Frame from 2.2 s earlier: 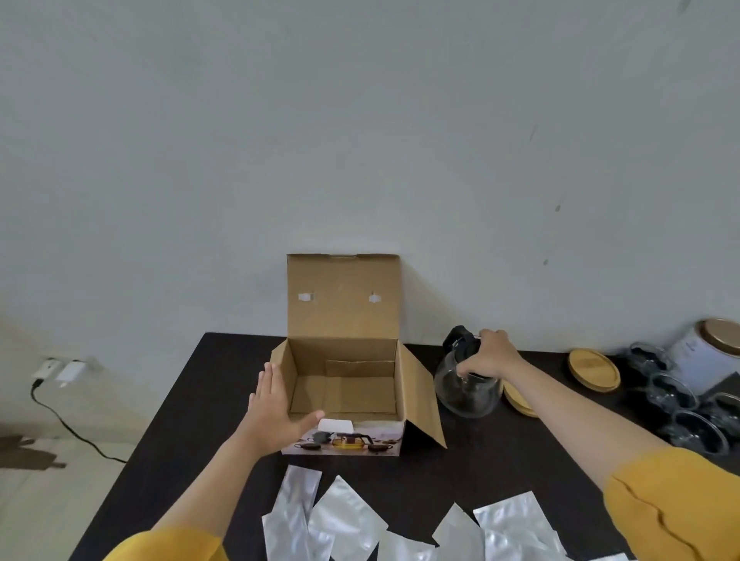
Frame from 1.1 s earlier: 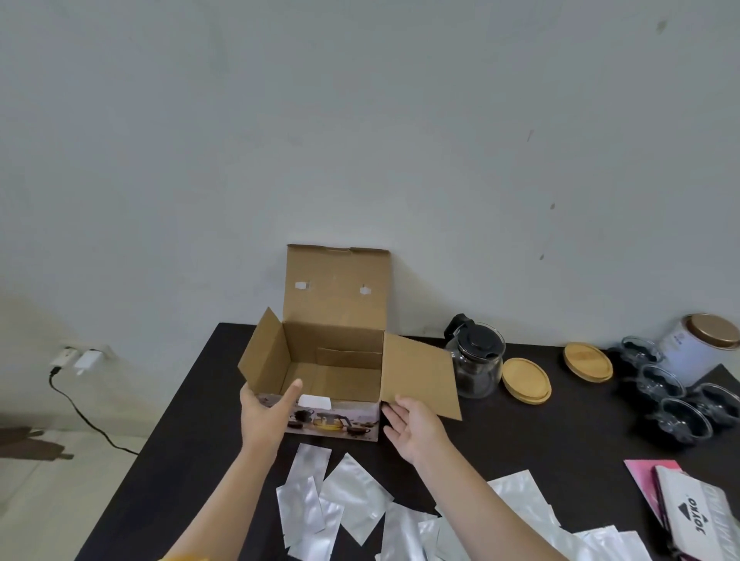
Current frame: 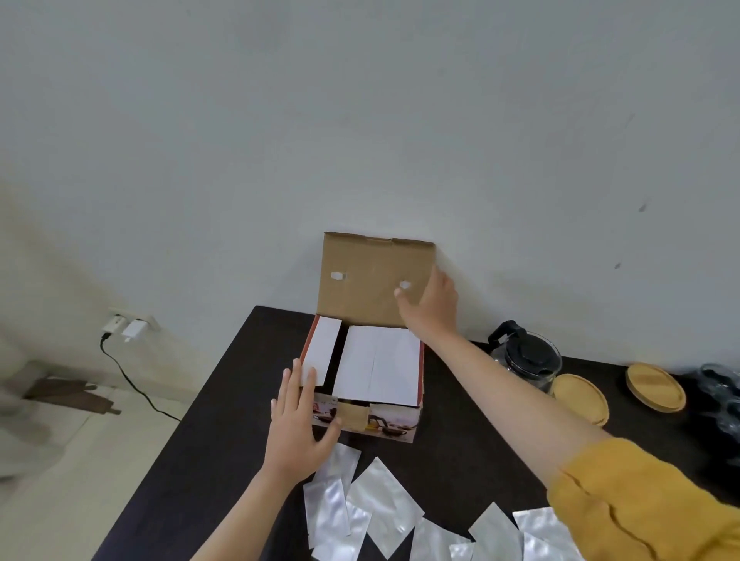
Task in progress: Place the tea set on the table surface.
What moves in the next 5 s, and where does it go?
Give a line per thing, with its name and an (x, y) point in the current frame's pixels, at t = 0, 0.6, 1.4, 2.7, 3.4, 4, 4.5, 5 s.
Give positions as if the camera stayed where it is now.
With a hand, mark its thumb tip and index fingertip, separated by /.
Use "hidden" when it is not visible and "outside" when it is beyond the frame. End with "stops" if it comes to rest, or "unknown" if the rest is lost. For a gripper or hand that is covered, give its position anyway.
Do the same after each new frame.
red cardboard tea set box: (367, 370) (365, 368) (358, 368) (360, 367) (360, 368) (359, 365) (406, 342) (422, 339)
left hand: (340, 414)/(311, 366) (342, 415)/(311, 365) (318, 382)/(289, 361) (339, 399)/(318, 361) (342, 391)/(318, 362) (342, 385)/(305, 360) (395, 357)/(354, 326) (410, 357)/(376, 325)
right hand: (397, 288)/(435, 266) (389, 333)/(436, 288) (394, 391)/(392, 365) (364, 415)/(363, 411) (365, 400)/(369, 389) (364, 393)/(417, 353) (411, 361)/(460, 333) (433, 355)/(476, 329)

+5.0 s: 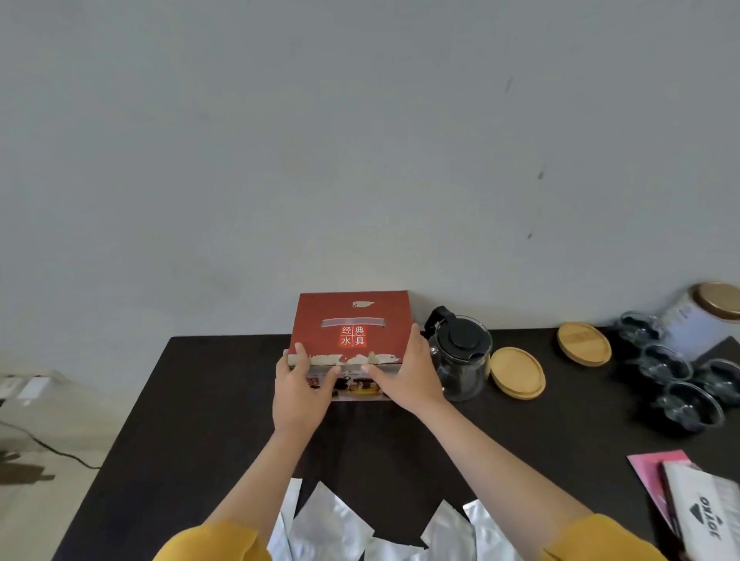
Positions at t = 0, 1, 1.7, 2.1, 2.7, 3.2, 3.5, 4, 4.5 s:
round wooden coaster: (518, 371) (534, 361) (611, 376) (617, 368) stops
round wooden coaster: (584, 342) (584, 342) (584, 342) (584, 342) (580, 335) (579, 334) (552, 328) (521, 343) (513, 343)
round wooden coaster: hidden hidden (571, 358) (571, 358) (571, 358) (571, 358) (571, 358) (571, 358) (541, 380)
left hand: (337, 368)/(298, 339) (456, 428)/(406, 414) stops
right hand: (360, 362)/(404, 322) (500, 385)/(526, 346) (559, 396)/(582, 374) (565, 370)/(584, 356) (553, 346)/(584, 323) (549, 344)/(584, 325) (516, 337)/(555, 314) (488, 351)/(525, 325) (498, 375)/(502, 352)

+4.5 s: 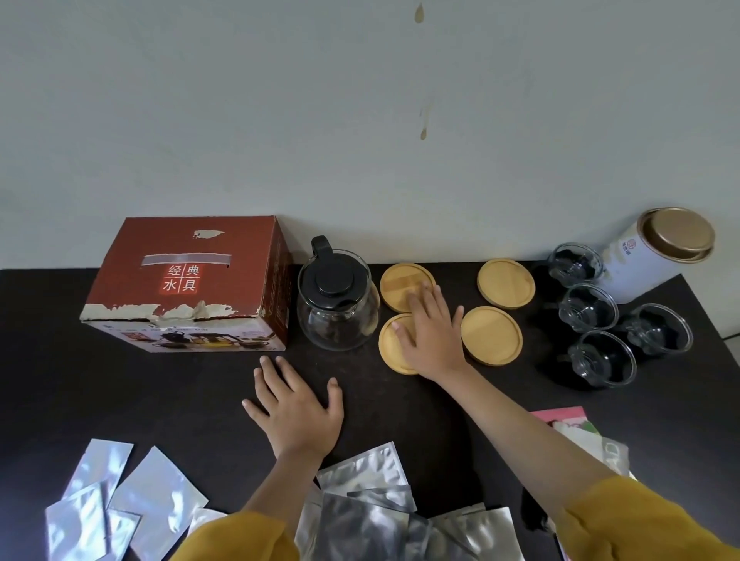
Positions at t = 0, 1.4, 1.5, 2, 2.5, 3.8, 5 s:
glass cup with black handle: (573, 265) (565, 260) (565, 261) (560, 257) (424, 268) (408, 275) (408, 275)
glass cup with black handle: (586, 309) (586, 309) (586, 309) (586, 309) (586, 309) (580, 301) (484, 273)
right hand: (395, 320)/(408, 292) (547, 267)/(578, 255) (549, 276)/(585, 258) (547, 276)/(589, 247) (415, 289)/(430, 238) (556, 303)/(593, 303) (484, 303)/(509, 274)

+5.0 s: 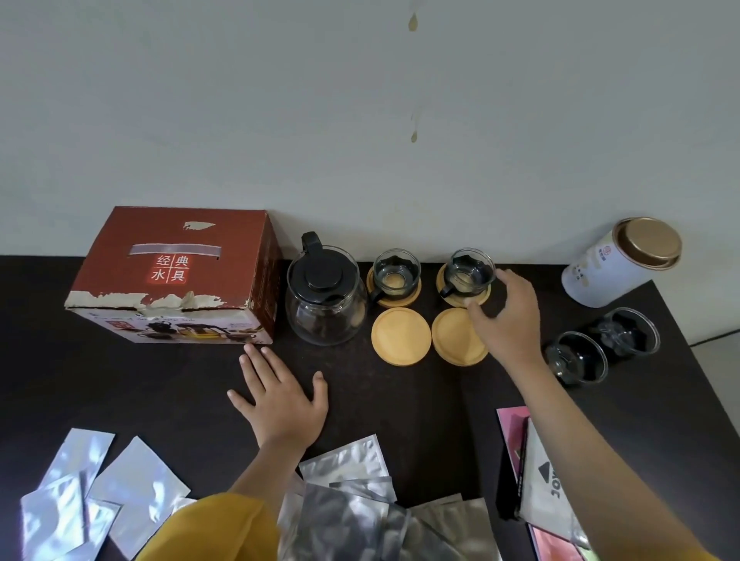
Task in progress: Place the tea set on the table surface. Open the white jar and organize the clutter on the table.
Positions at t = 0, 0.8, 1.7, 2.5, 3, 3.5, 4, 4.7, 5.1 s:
glass cup with black handle: (576, 359) (579, 358) (403, 330) stops
glass cup with black handle: (626, 333) (626, 333) (626, 333) (626, 333) (631, 333) (554, 326) (472, 328) stops
white cylindrical jar: (612, 266) (612, 266) (612, 266) (612, 266) (612, 266) (612, 266) (612, 266) (612, 266) (628, 271)
left hand: (317, 374)/(266, 353) (318, 376)/(265, 354) (317, 376)/(265, 354) (317, 375)/(266, 353) (317, 376)/(266, 354) (318, 375)/(266, 353) (318, 375)/(267, 354) (320, 385)/(291, 369) (607, 324)/(569, 291)
right hand: (467, 302)/(492, 275) (548, 345)/(594, 357) (379, 343)/(420, 312) (520, 327)/(572, 343) (592, 311)/(649, 347) (527, 318)/(572, 324) (446, 333)/(488, 317) (498, 361)/(556, 344) (657, 262)/(681, 251)

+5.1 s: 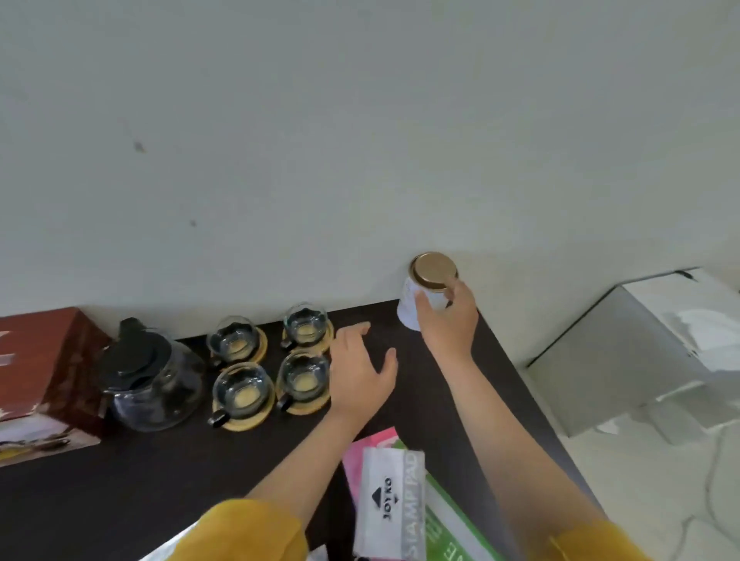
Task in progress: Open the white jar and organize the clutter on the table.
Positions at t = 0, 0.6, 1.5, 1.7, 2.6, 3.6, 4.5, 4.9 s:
white cylindrical jar: (421, 298) (414, 302) (368, 308) stops
round gold jar lid: (434, 271) (429, 271) (375, 368) stops
bunch of silver foil pouches: (173, 547) (173, 547) (173, 547) (173, 547) (173, 547) (173, 547) outside outside
left hand: (393, 349)/(366, 326) (449, 306)/(410, 281) (391, 323)/(356, 291) (394, 322)/(357, 290) (259, 471)/(223, 436) outside outside outside
right hand: (415, 290)/(437, 277) (414, 282)/(437, 250) (361, 385)/(384, 345) (361, 385)/(384, 347) (269, 540)/(315, 474) outside outside/(132, 549) outside

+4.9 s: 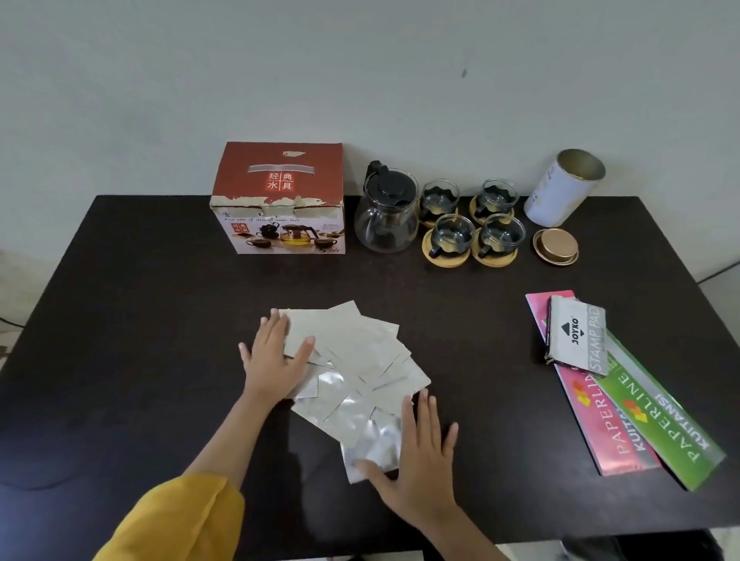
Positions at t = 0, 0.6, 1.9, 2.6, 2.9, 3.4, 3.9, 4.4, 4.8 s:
bunch of silver foil pouches: (350, 376) (350, 353) (323, 365) (327, 394) (324, 400) (376, 380) (691, 505) outside outside
left hand: (311, 335)/(284, 313) (354, 440)/(291, 360) (293, 358)/(245, 341) (308, 395)/(287, 373) (305, 399)/(285, 391) (357, 380)/(344, 368) outside/(733, 490) outside outside/(661, 528)
right hand: (358, 459)/(405, 401) (379, 333)/(419, 308) (354, 362)/(391, 343) (315, 413)/(359, 381) (313, 418)/(338, 392) (364, 409)/(376, 372) outside outside outside

